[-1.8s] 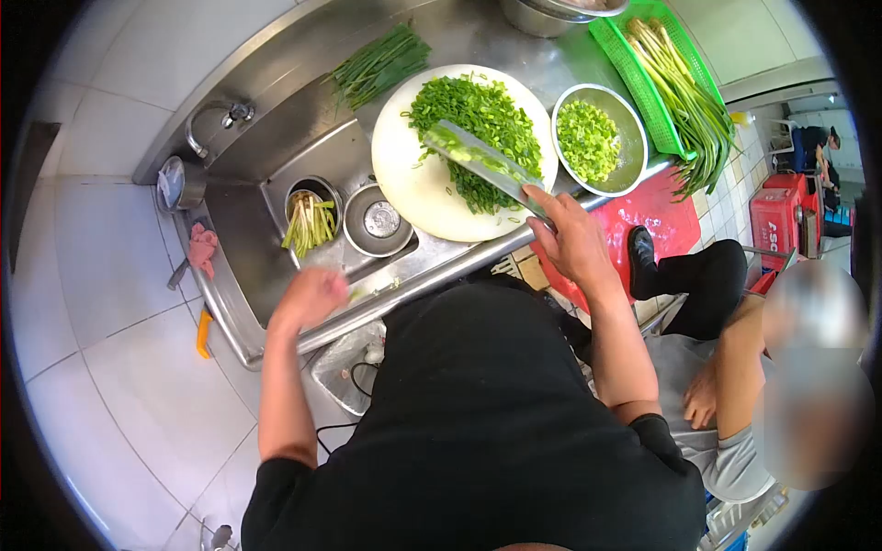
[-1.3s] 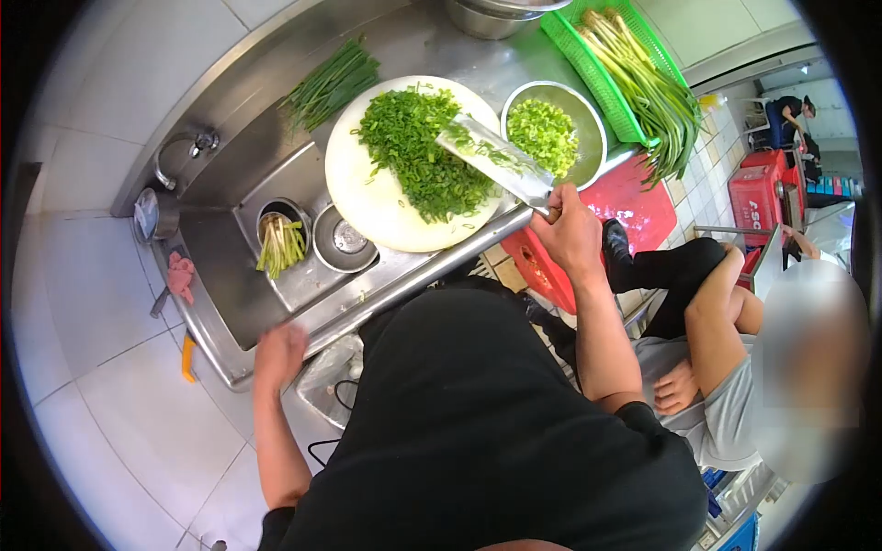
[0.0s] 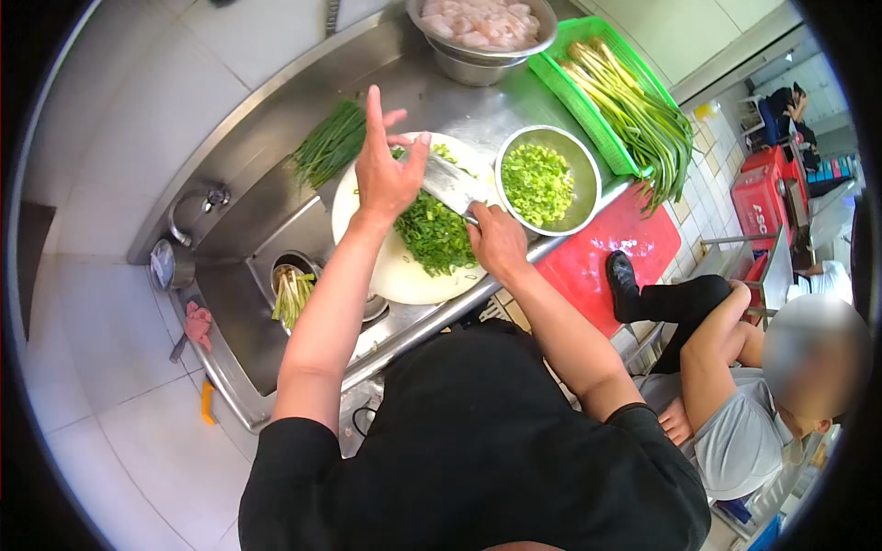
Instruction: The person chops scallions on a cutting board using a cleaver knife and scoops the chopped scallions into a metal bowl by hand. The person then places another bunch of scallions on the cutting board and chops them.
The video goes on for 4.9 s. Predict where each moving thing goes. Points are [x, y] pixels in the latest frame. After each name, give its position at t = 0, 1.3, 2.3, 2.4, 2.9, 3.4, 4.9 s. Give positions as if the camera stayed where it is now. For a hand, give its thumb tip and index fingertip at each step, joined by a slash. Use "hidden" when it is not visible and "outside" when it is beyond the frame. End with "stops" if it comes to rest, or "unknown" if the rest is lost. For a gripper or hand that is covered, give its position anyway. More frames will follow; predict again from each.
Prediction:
cleaver with wooden handle: [452, 186] [453, 200] [483, 178] [499, 185] [456, 216] [448, 207] [583, 183]
pile of chopped scallions: [431, 223] [431, 223] [438, 206] [440, 208] [428, 205] [425, 207] [417, 213]
left hand: [428, 133]/[370, 87] [412, 113]/[395, 95] [403, 164]/[391, 140] [417, 173]/[405, 144] [442, 207]/[413, 174] [435, 199]/[411, 165] unknown
right hand: [472, 226]/[478, 210] [316, 89]/[327, 80] [502, 231]/[503, 204] [512, 236]/[514, 212] [459, 259]/[465, 243] [449, 257]/[450, 240] [584, 217]/[579, 215]

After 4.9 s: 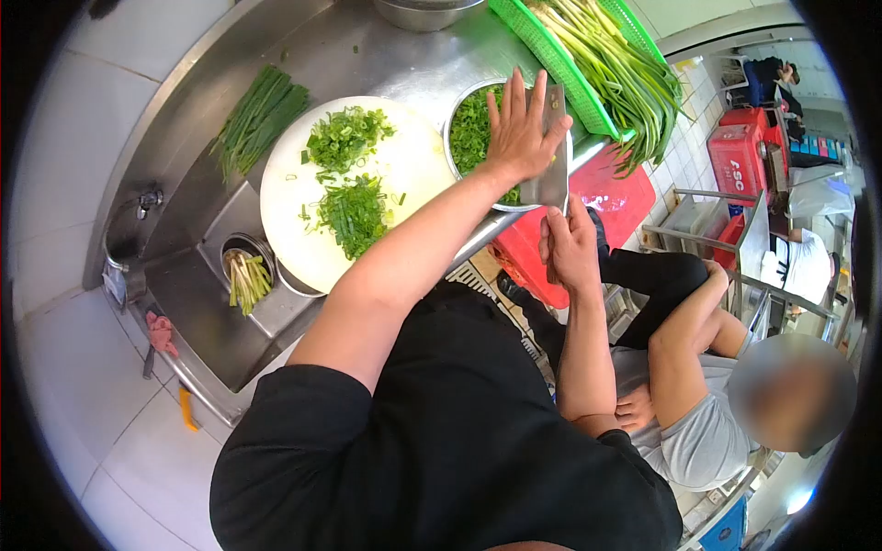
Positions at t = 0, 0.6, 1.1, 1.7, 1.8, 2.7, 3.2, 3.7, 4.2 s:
cleaver with wooden handle: [553, 161] [572, 178] [385, 133] [431, 167] [435, 171] [420, 215] [410, 232] [365, 206] [448, 250]
pile of chopped scallions: [350, 189] [350, 189] [350, 189] [371, 216] [374, 223] [362, 223] [355, 217] [356, 217] [363, 219]
right hand: [551, 203]/[546, 199] [568, 237]/[569, 218] [409, 161]/[407, 142] [453, 229]/[459, 199] [455, 227]/[463, 202] [436, 270]/[438, 250] [426, 287]/[425, 273] [407, 253]/[407, 232] [462, 285]/[460, 291]

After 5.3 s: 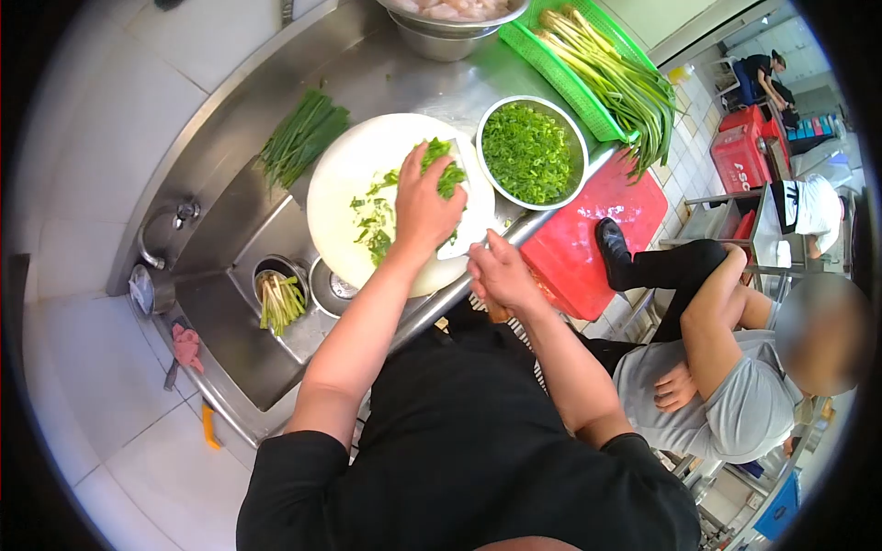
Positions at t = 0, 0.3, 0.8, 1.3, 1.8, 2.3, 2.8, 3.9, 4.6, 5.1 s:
cleaver with wooden handle: [460, 214] [563, 166] [594, 149] [611, 186] [480, 186] [412, 257] [394, 253] [439, 262] [519, 220] [590, 189]
pile of chopped scallions: [438, 175] [531, 148] stops
left hand: [456, 184]/[446, 156] [548, 147]/[541, 121] [607, 155]/[592, 112] [569, 115]/[554, 112] [395, 184]/[393, 154] [361, 184]/[355, 156] [329, 205]/[332, 187] [415, 238]/[387, 202] [512, 156]/[509, 131] [526, 112]/[534, 79]
right hand: [468, 243]/[467, 250] [561, 194]/[558, 203] [594, 180]/[592, 192] [623, 223]/[621, 234] [502, 229]/[500, 211] [442, 296]/[441, 269] [439, 295]/[431, 272] [453, 292]/[453, 289] [516, 246]/[512, 253] [596, 224]/[590, 232]

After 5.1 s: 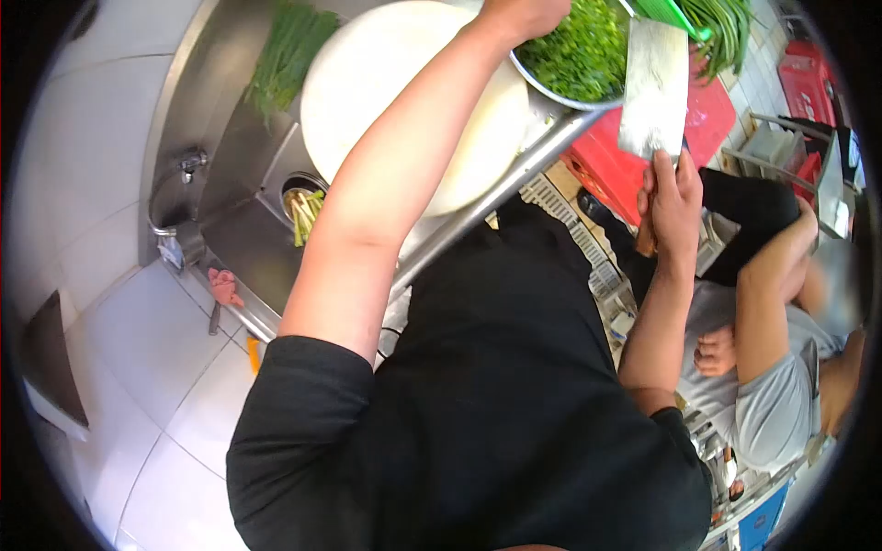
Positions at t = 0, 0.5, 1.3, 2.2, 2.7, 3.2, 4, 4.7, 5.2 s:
cleaver with wooden handle: [655, 96] [557, 105] [499, 160] [459, 136] [475, 134] [449, 137] [455, 132] [448, 135] [437, 114]
bunch of green scallion leaves: [288, 58] [288, 58] [252, 71] [389, 151] [381, 156] [377, 158] [382, 153] [390, 162] [395, 170]
left hand: outside [330, 40]/[269, 0] [258, 51]/[240, 40] [430, 174]/[380, 89] [412, 148]/[374, 100] [402, 152]/[392, 138] [388, 179]/[344, 107] [402, 116]/[392, 106] [421, 134]/[408, 116]
right hand: [660, 145]/[652, 154] [584, 167]/[584, 175] [525, 218]/[534, 232] [490, 184]/[499, 161] [499, 183]/[507, 158] [489, 191]/[492, 163] [489, 180]/[492, 155] [484, 185]/[494, 172] [485, 176]/[495, 159]

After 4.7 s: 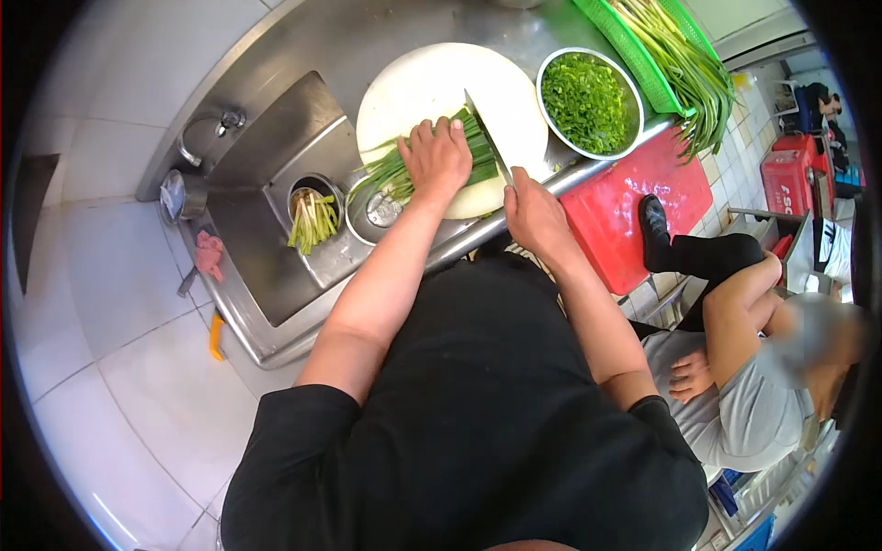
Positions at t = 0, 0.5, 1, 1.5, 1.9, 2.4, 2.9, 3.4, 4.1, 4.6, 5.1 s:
cleaver with wooden handle: [491, 142] [494, 117] [482, 130] [477, 118] [497, 156] [492, 156] [490, 155] [486, 151] [461, 121] [474, 137] [478, 159]
bunch of green scallion leaves: [430, 161] [432, 169] [427, 171] [430, 172] [430, 171] [429, 173] [426, 173] [424, 173] [419, 172] [418, 174] [414, 177]
left hand: [456, 122]/[444, 118] [464, 142]/[456, 128] [466, 143]/[459, 131] [467, 142]/[462, 138] [465, 142]/[460, 139] [465, 143]/[460, 138] [467, 145]/[462, 140] [461, 140]/[455, 135] stops
right hand: [511, 187]/[518, 180] [520, 168]/[528, 160] [509, 176]/[518, 167] [504, 157]/[511, 146] [518, 203]/[528, 191] [516, 205]/[522, 191] [513, 205]/[521, 192] [514, 193]/[519, 179] [483, 169]/[495, 171] [502, 182]/[510, 168] [506, 204]/[513, 191]

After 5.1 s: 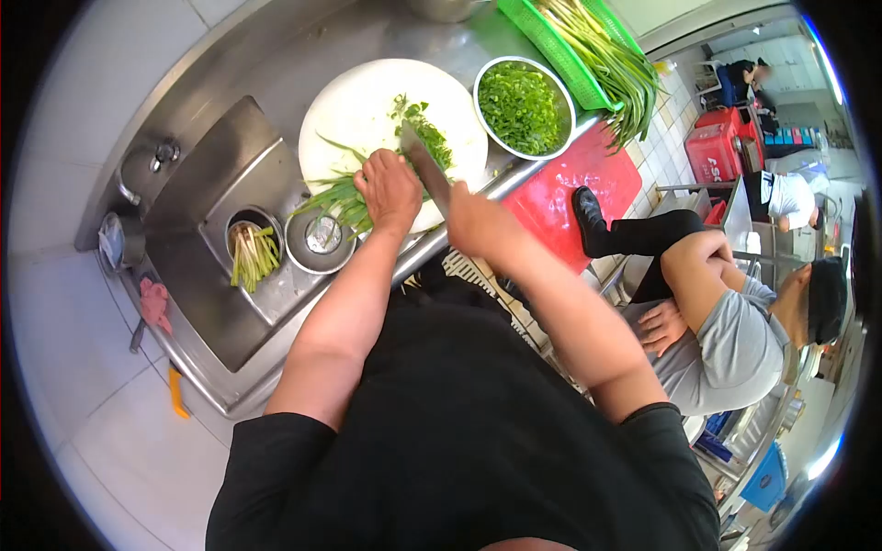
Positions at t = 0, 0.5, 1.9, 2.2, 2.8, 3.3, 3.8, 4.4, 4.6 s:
cleaver with wooden handle: [429, 171] [445, 153] [434, 180] [434, 179] [433, 176] [434, 174] [429, 169] [416, 152] [414, 159]
bunch of green scallion leaves: [361, 197] [366, 192] [382, 182] [380, 184] [379, 181] [382, 178] [378, 181] stops
left hand: [402, 154]/[395, 153] [407, 144]/[399, 146] [351, 197]/[370, 189] [348, 186]/[357, 179] [352, 177]/[349, 174] [352, 135]/[351, 127] [379, 152]/[365, 140] [388, 162]/[378, 152] [389, 165]/[382, 158]
right hand: [460, 212]/[465, 198] [474, 191]/[480, 185] [459, 219]/[466, 214] [461, 218]/[467, 215] [459, 218]/[465, 213] [457, 222]/[461, 212] [452, 211]/[460, 209] [440, 187]/[450, 184] [443, 195]/[449, 187]

